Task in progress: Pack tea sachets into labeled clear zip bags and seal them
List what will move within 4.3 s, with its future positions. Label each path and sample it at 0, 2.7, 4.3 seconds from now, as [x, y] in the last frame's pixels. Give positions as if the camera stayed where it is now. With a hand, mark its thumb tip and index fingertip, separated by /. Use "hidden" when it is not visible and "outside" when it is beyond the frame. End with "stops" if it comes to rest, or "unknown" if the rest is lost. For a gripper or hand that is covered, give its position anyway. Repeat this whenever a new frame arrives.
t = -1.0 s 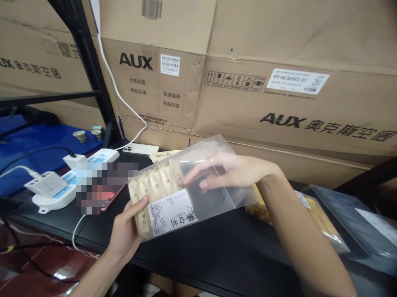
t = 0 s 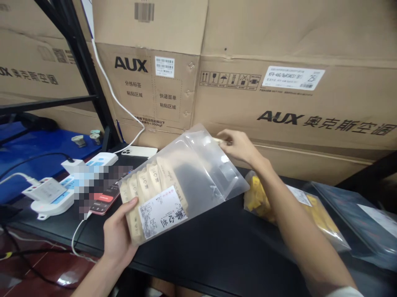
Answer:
beige tea sachet: [212, 145] [178, 175] [181, 175]
left hand: [140, 195]/[141, 183] [151, 202]/[143, 180] [152, 200]/[144, 180]
right hand: [222, 140]/[217, 133] [230, 162]/[226, 149] unknown

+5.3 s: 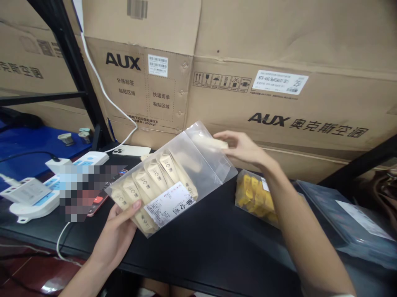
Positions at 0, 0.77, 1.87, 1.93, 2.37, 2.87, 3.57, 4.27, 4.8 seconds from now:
clear plastic bag with white label: [171, 179] [176, 184] [163, 173] [163, 173] [162, 174] [160, 175] [174, 188] [169, 183] [170, 186]
beige tea sachet: hidden [195, 174] [172, 164] [172, 164] [172, 165] [173, 165] [187, 179] [180, 175] [176, 178]
beige tea sachet: hidden hidden [213, 191] [213, 191] [207, 176] [201, 158] [200, 186] [190, 171] [185, 185]
left hand: [145, 202]/[138, 181] [148, 203]/[143, 184] [133, 196]/[128, 176] [134, 196]/[128, 176] [136, 198]/[130, 177] [136, 196]/[131, 177] [139, 199]/[134, 181] [133, 195]/[133, 180] [130, 194]/[132, 181]

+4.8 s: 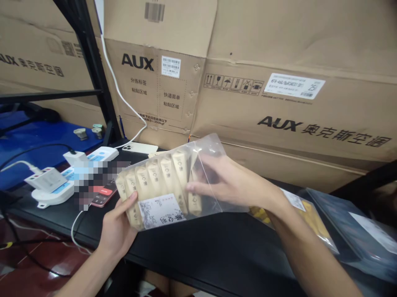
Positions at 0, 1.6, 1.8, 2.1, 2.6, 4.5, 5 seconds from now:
clear plastic bag with white label: [177, 184] [168, 179] [165, 179] [168, 179] [175, 190] [183, 192] [180, 193]
beige tea sachet: [195, 183] [190, 170] [189, 172] [189, 174] [202, 193] hidden hidden
beige tea sachet: hidden hidden hidden [230, 135] [226, 175] [205, 176] [200, 177]
left hand: [139, 190]/[140, 177] [135, 192]/[136, 174] [135, 195]/[133, 173] [134, 197]/[134, 174] [138, 200]/[138, 176] [142, 213]/[153, 186] [142, 212]/[153, 185]
right hand: [185, 187]/[196, 176] [184, 179]/[182, 172] unknown

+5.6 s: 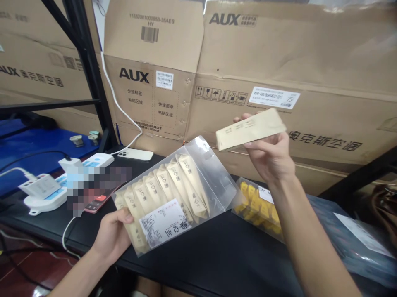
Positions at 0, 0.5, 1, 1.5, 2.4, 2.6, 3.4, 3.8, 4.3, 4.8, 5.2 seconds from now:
clear plastic bag with white label: [174, 196] [173, 198] [184, 195] [183, 186] [189, 186] [189, 186] stops
beige tea sachet: [251, 130] [225, 171] [211, 171] [187, 159] [193, 160] [191, 161] [188, 165] stops
left hand: [133, 217]/[145, 191] [134, 218]/[145, 191] [157, 226]/[148, 190] [164, 194]/[155, 156] [175, 166]/[175, 170] [177, 165]/[181, 149] [176, 138]/[183, 147] [203, 151]/[207, 147] [204, 138]/[201, 145] [173, 160]/[172, 150] [166, 156]/[173, 154]
right hand: [240, 143]/[254, 116] [228, 184]/[210, 156] [218, 193]/[193, 172] [192, 138]/[197, 151] [224, 134]/[227, 136] [217, 142]/[216, 147] [222, 168]/[220, 167] [221, 163]/[219, 165] [220, 164]/[220, 165] [212, 156]/[217, 157] [208, 157]/[211, 158]

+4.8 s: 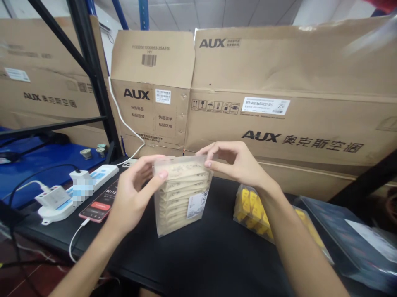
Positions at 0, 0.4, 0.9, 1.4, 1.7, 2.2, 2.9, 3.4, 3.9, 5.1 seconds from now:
right hand: [204, 165]/[209, 165] [200, 166]/[204, 166] [202, 168]/[206, 164] [202, 170]/[202, 162] [212, 157]/[203, 157] [212, 168]/[205, 162] [212, 172]/[207, 165] [216, 171]/[211, 166] [211, 168]/[206, 164] [212, 173]/[206, 170]

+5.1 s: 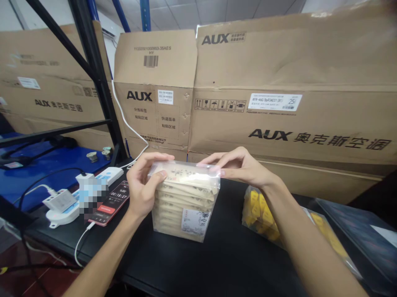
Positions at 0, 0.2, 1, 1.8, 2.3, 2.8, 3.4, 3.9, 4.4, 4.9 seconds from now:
clear plastic bag with white label: [185, 201] [185, 201] [186, 205] [185, 208] [184, 208] [185, 209] [183, 208] [183, 204] [175, 203] [174, 203]
beige tea sachet: [187, 177] [188, 177] [188, 182] [193, 187] [191, 188] [192, 189] [189, 186] [186, 177] [176, 179] [173, 180]
left hand: [167, 169]/[167, 158] [168, 170]/[173, 164] [180, 176]/[176, 173] [199, 169]/[194, 174] [202, 170]/[194, 176] [205, 173]/[201, 178] [203, 176]/[199, 183] [176, 169]/[177, 170] [166, 171]/[165, 173] [163, 170]/[163, 172]
right hand: [218, 176]/[211, 172] [219, 178]/[212, 172] [208, 181]/[202, 172] [206, 192]/[206, 182] [206, 194]/[206, 182] [206, 194]/[206, 184] [205, 195]/[206, 184] [205, 182]/[197, 171] [192, 181]/[189, 181] [175, 178]/[158, 145]

